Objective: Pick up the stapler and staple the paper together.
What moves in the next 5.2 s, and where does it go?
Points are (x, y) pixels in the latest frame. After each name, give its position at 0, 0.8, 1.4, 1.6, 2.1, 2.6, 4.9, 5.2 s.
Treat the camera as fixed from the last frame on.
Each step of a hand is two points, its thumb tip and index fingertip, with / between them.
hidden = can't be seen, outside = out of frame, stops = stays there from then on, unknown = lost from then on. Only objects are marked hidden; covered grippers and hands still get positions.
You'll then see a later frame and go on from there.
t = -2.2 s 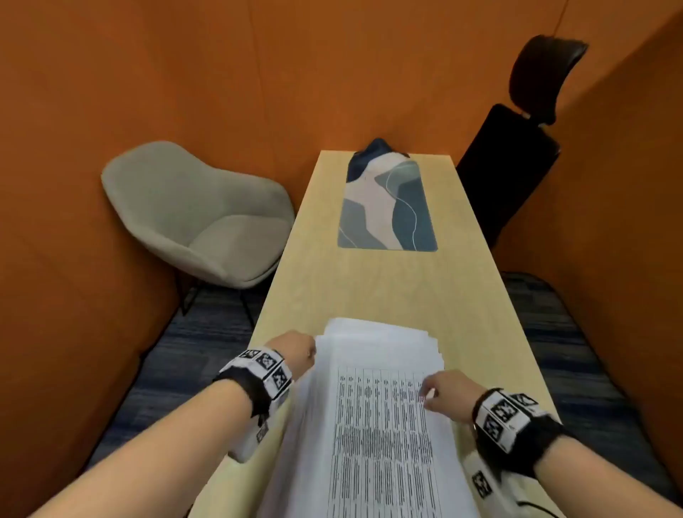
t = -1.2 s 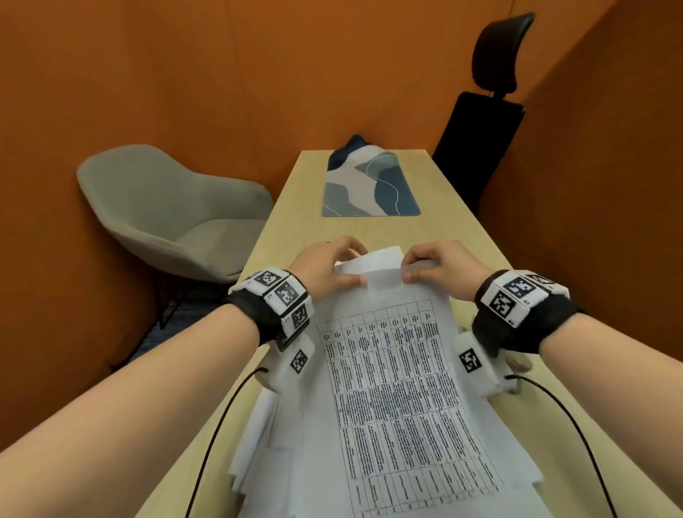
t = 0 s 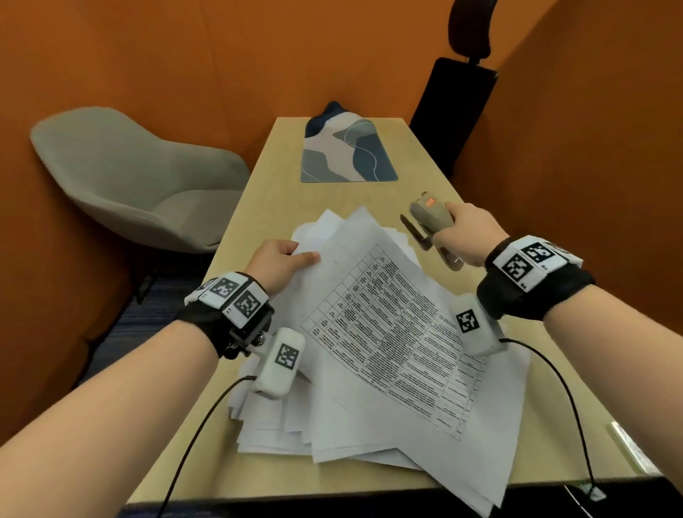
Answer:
beige stapler: (432, 224) (366, 273) (353, 274) (347, 279) (361, 263) (358, 267) hidden (681, 353)
set of printed sheets: (397, 340) (404, 367) (399, 363) (400, 364) (409, 366) (401, 366) (367, 346) (391, 349)
left hand: (324, 254)/(312, 267) (335, 267)/(340, 278) (330, 278)/(339, 281) (331, 280)/(333, 286) (335, 280)/(335, 286) (339, 294)/(341, 286) (272, 352)/(274, 331) (310, 326)/(304, 290)
right hand: (433, 236)/(431, 223) (350, 282)/(371, 262) (327, 279)/(361, 270) (325, 283)/(356, 270) (333, 272)/(356, 271) (330, 280)/(348, 274) (664, 486)/outside (673, 366)/outside

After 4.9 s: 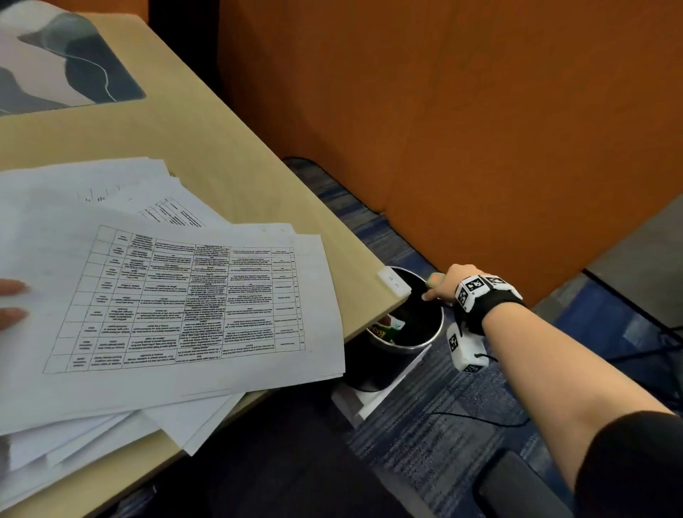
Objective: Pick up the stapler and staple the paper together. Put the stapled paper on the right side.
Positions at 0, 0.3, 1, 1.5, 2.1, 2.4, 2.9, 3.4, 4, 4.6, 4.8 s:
beige stapler: hidden (409, 203) (231, 208) hidden hidden hidden (180, 192) (180, 192) (180, 192) (185, 85) outside
set of printed sheets: (176, 304) (177, 298) (159, 306) (148, 310) (107, 310) (85, 260) outside outside (86, 268) (93, 284) (82, 279)
left hand: (29, 373)/(20, 345) (34, 319)/(2, 274) outside outside outside outside outside outside outside outside outside
right hand: (417, 300)/(444, 296) (404, 213)/(419, 194) (196, 181)/(213, 175) (93, 192)/(71, 181) (29, 191)/(18, 162) (70, 180)/(77, 173) outside outside (161, 96)/(160, 74) (195, 103)/(214, 85) outside

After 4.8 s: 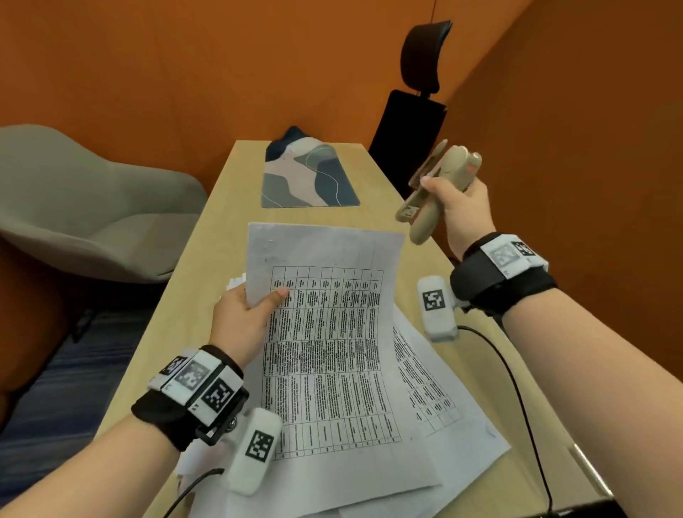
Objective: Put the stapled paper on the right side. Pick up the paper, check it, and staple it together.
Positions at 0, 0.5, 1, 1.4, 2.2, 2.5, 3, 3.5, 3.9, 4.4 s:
beige stapler: (438, 192) (419, 203) (431, 314) (469, 354) (469, 354) (469, 354) (469, 354) (469, 354) (435, 296) (421, 231)
set of printed sheets: (326, 358) (334, 359) (316, 354) (321, 347) (313, 263) (313, 267) (326, 273) (331, 375) (335, 370) (341, 370)
left hand: (284, 282)/(282, 281) (297, 290)/(298, 294) (267, 281)/(266, 270) (271, 279)/(273, 267) (269, 209)/(256, 180) (266, 200)/(255, 176) (266, 198)/(259, 174) (294, 290)/(282, 290) (298, 293)/(293, 291) (308, 296)/(305, 303)
right hand: (420, 178)/(427, 173) (399, 185)/(403, 180) (432, 306)/(440, 305) (391, 229)/(371, 245) (385, 179)/(402, 102) (388, 179)/(401, 113) (404, 146)/(413, 108) (431, 304)/(438, 288) (421, 293)/(440, 286) (392, 202)/(398, 198)

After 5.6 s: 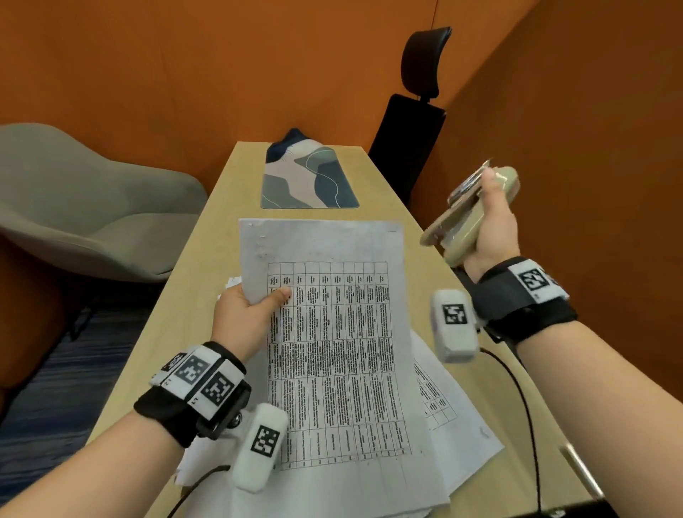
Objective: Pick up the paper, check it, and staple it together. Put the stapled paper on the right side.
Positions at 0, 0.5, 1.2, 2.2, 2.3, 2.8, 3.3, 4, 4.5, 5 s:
beige stapler: (470, 214) (416, 313) (341, 335) (405, 294) (393, 289) (356, 354) (375, 334) (301, 294) (221, 365) (202, 363)
set of printed sheets: (331, 358) (359, 347) (305, 374) (427, 356) (436, 339) stops
set of printed sheets: (438, 406) (438, 406) (438, 406) (297, 391) (301, 394) (262, 423) (280, 428) (320, 381) (298, 424) (289, 417)
left hand: (288, 285)/(286, 284) (291, 282)/(288, 294) (229, 345)/(217, 319) (293, 319)/(262, 300) (283, 315)/(266, 295) (238, 284)/(238, 283) (242, 290)/(244, 293) (255, 289)/(258, 293) (236, 321)/(252, 331) (243, 331)/(245, 328)
right hand: (482, 170)/(465, 186) (393, 270)/(394, 284) (342, 297)/(347, 312) (404, 292)/(411, 298) (384, 289)/(394, 297) (349, 328)/(361, 332) (360, 303)/(370, 302) (332, 262)/(352, 251) (258, 334)/(281, 324) (246, 337)/(266, 327)

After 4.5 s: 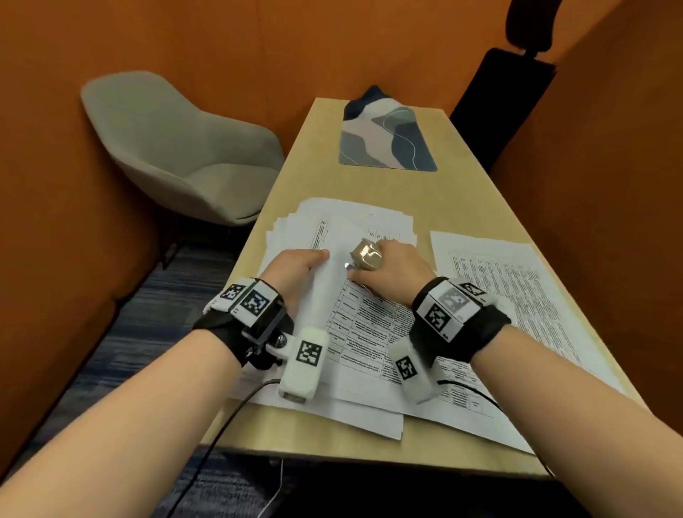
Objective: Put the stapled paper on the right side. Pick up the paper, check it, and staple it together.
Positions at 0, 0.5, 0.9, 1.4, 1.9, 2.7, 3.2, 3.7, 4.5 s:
beige stapler: (367, 257) (353, 255) (355, 252) (350, 258) (356, 250) (675, 318) hidden hidden (542, 284)
set of printed sheets: (400, 336) (391, 335) (388, 333) (389, 336) (395, 344) (412, 340) hidden hidden (414, 336)
left hand: (329, 254)/(341, 266) (333, 264)/(332, 264) (336, 266)/(345, 266) (333, 264)/(337, 275) (333, 269)/(341, 273) (332, 278)/(330, 278) unknown
right hand: (346, 269)/(367, 264) (336, 269)/(353, 264) (338, 269)/(354, 260) (331, 269)/(353, 257) (335, 263)/(356, 260) (605, 296)/(642, 316) unknown

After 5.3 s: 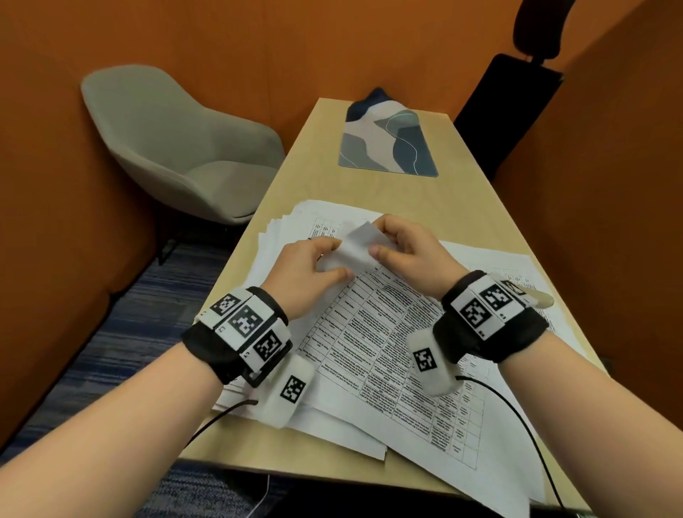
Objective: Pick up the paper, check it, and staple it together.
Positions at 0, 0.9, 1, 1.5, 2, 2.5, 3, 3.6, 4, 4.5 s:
beige stapler: (530, 296) (530, 296) (530, 296) (530, 296) (530, 296) (530, 296) (482, 297) (538, 156) (498, 171) (513, 168)
set of printed sheets: (395, 358) (394, 264) (397, 212) (378, 197) (363, 199) (382, 187) (365, 298) (368, 302) (379, 305) (383, 307)
left hand: (357, 272)/(347, 244) (319, 203)/(273, 170) (313, 169)/(281, 162) (332, 80)/(310, 54) (327, 112)/(319, 89) (339, 118)/(339, 110) (333, 237)/(321, 236) (339, 241)/(337, 234) (347, 242)/(351, 237) (353, 244)/(361, 243)
right hand: (365, 248)/(362, 242) (430, 178)/(426, 166) (473, 117)/(465, 98) (489, 91)/(504, 15) (466, 105)/(460, 52) (504, 80)/(506, 2) (477, 301)/(489, 296) (522, 150)/(537, 134) (482, 158)/(489, 143) (503, 131)/(497, 143)

